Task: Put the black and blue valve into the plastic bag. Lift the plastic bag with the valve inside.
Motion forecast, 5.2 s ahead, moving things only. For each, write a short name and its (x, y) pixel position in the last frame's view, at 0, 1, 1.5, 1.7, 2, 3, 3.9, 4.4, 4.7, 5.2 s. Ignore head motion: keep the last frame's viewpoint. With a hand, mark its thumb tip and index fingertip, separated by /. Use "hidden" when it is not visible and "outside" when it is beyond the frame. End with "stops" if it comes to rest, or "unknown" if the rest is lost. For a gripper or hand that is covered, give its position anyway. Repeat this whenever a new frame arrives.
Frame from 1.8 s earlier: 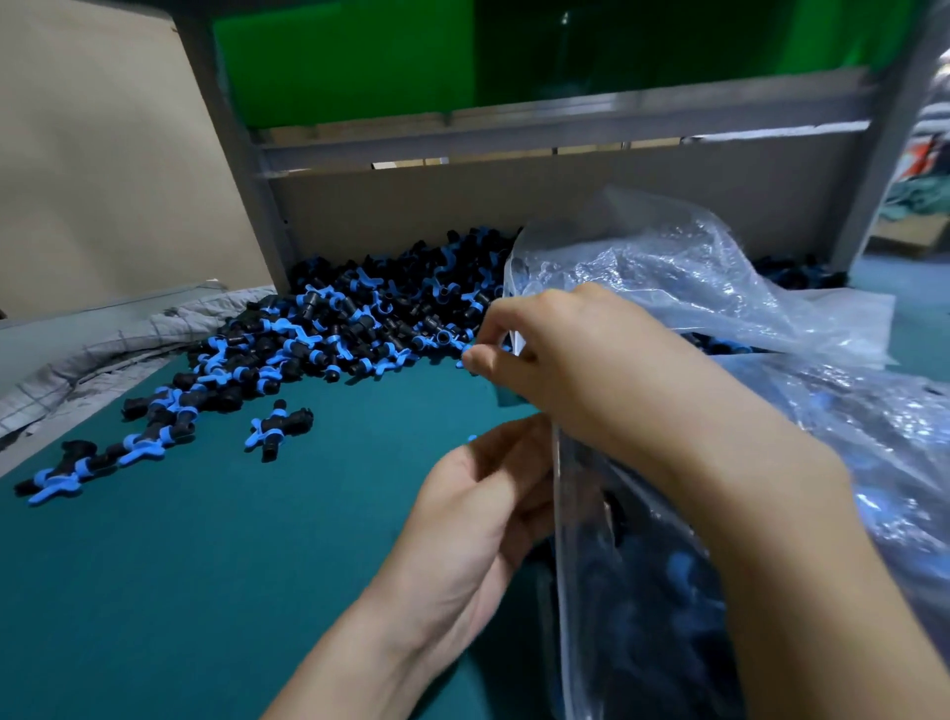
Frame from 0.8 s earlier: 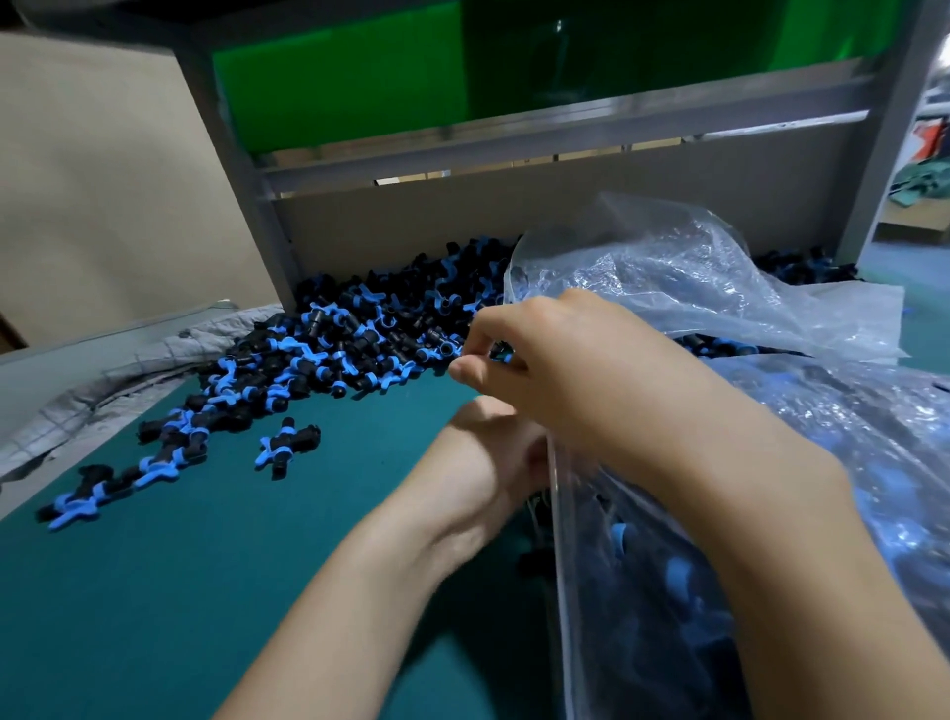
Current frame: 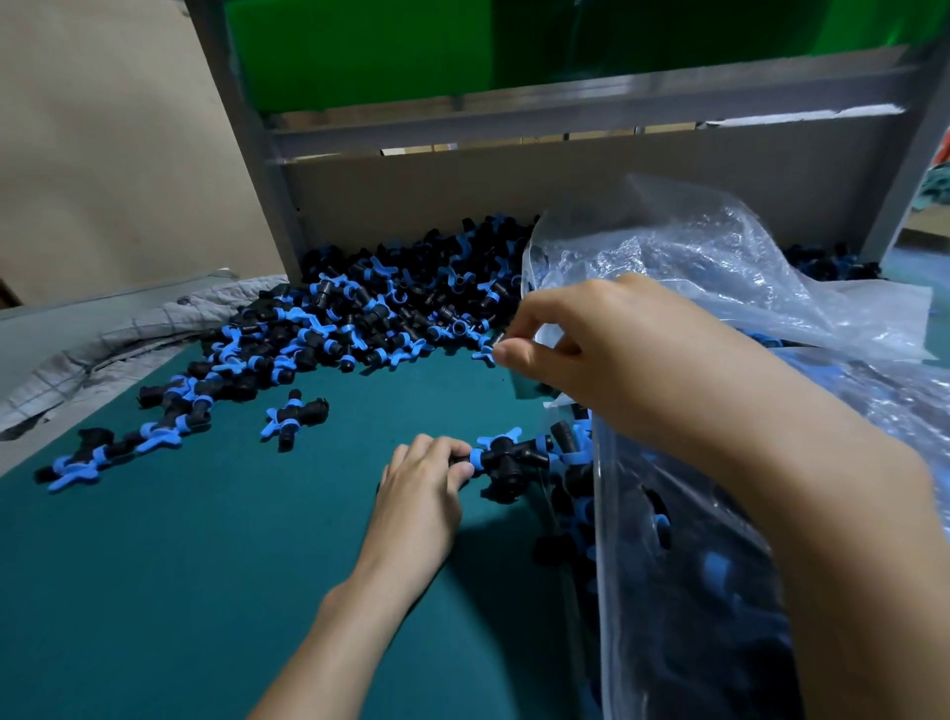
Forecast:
clear plastic bag filled with valves: (727, 549) (731, 563) (731, 565) (761, 570) (869, 630) outside outside (935, 575) outside outside
left hand: (464, 455)/(470, 452) (630, 463)/(678, 459) (604, 476)/(657, 462) (533, 465)/(575, 443) (462, 464)/(490, 456) (608, 551)/(594, 516) (526, 426)/(555, 421) (563, 419)/(564, 437) (551, 385)/(548, 405) (608, 103)/(624, 97)
right hand: (486, 336)/(503, 349) (480, 344)/(499, 351) (489, 352)/(508, 360) (489, 333)/(505, 342) (526, 386)/(527, 383) (554, 630)/(624, 668) outside outside/(613, 626) outside/(662, 634) unknown

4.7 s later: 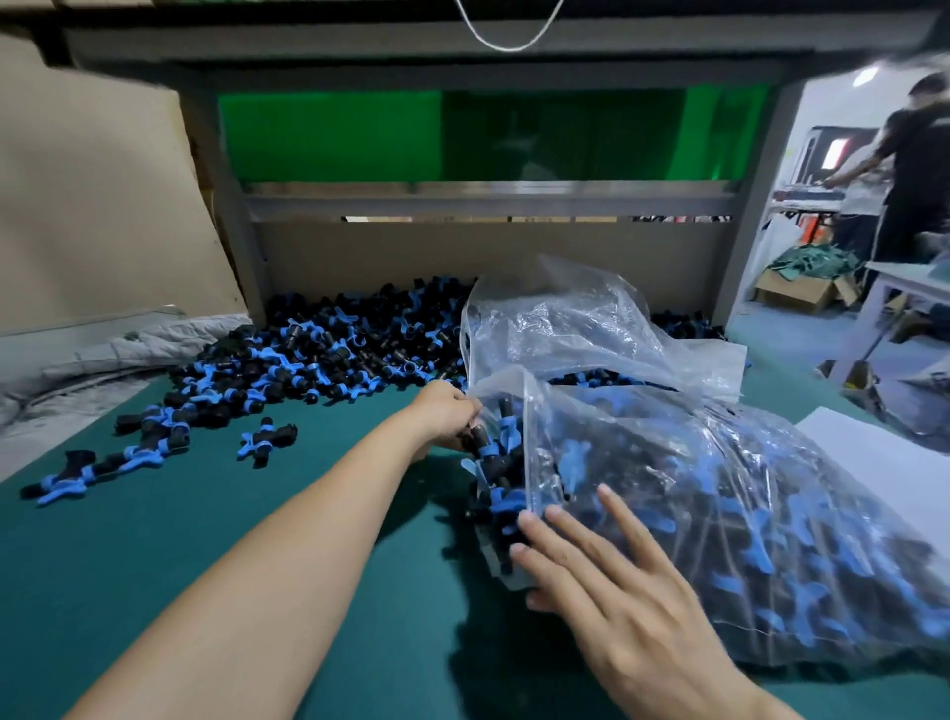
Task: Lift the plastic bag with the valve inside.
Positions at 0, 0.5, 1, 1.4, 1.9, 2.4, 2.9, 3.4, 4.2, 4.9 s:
clear plastic bag filled with valves: (698, 512) (748, 336) (668, 332) (561, 350) (540, 369) (543, 370) (541, 377) (433, 341) (381, 325) (387, 324)
left hand: (476, 406)/(473, 420) (501, 234)/(507, 236) outside (342, 12)/(345, 76) (322, 90)/(322, 117) (362, 73)/(401, 143) (354, 132)/(357, 125) (257, 130)/(271, 112) (237, 141)/(254, 142) (220, 145)/(234, 151)
right hand: (534, 574)/(525, 539) outside/(949, 39) outside (826, 30)/(769, 57) (766, 63)/(724, 68) (796, 93)/(755, 100) (745, 112)/(717, 199) (565, 128)/(552, 153) (242, 124)/(260, 147) (246, 144)/(289, 181)

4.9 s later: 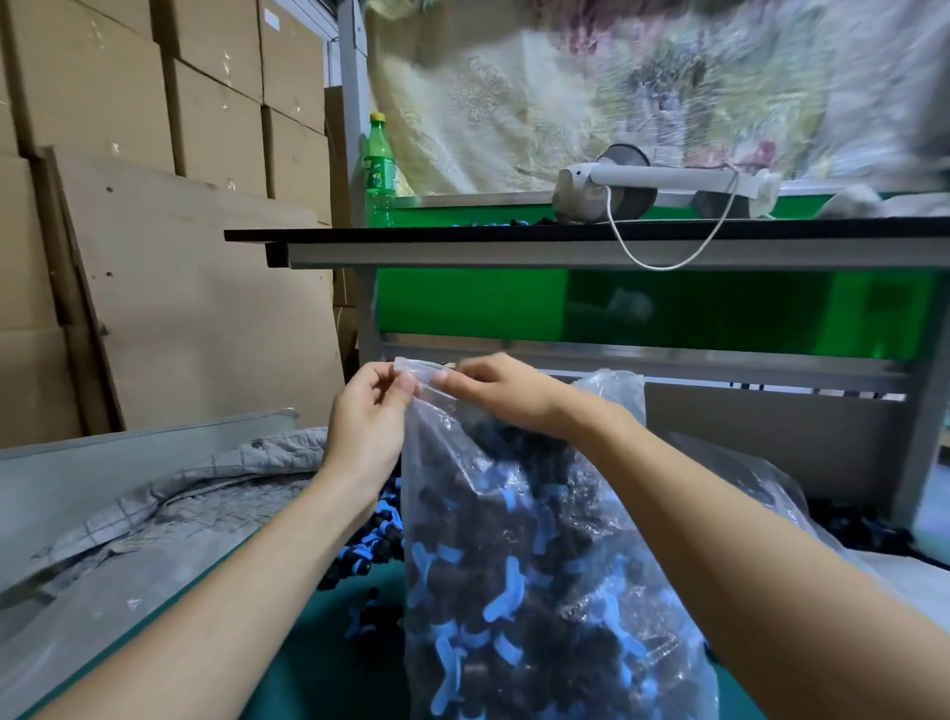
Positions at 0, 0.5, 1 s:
clear plastic bag filled with valves: (542, 564) (498, 542) (469, 560)
left hand: (406, 373)/(417, 378) (379, 387)/(393, 396) (398, 448)/(406, 452)
right hand: (429, 375)/(459, 403) (530, 418)/(547, 437) (540, 466)/(545, 485)

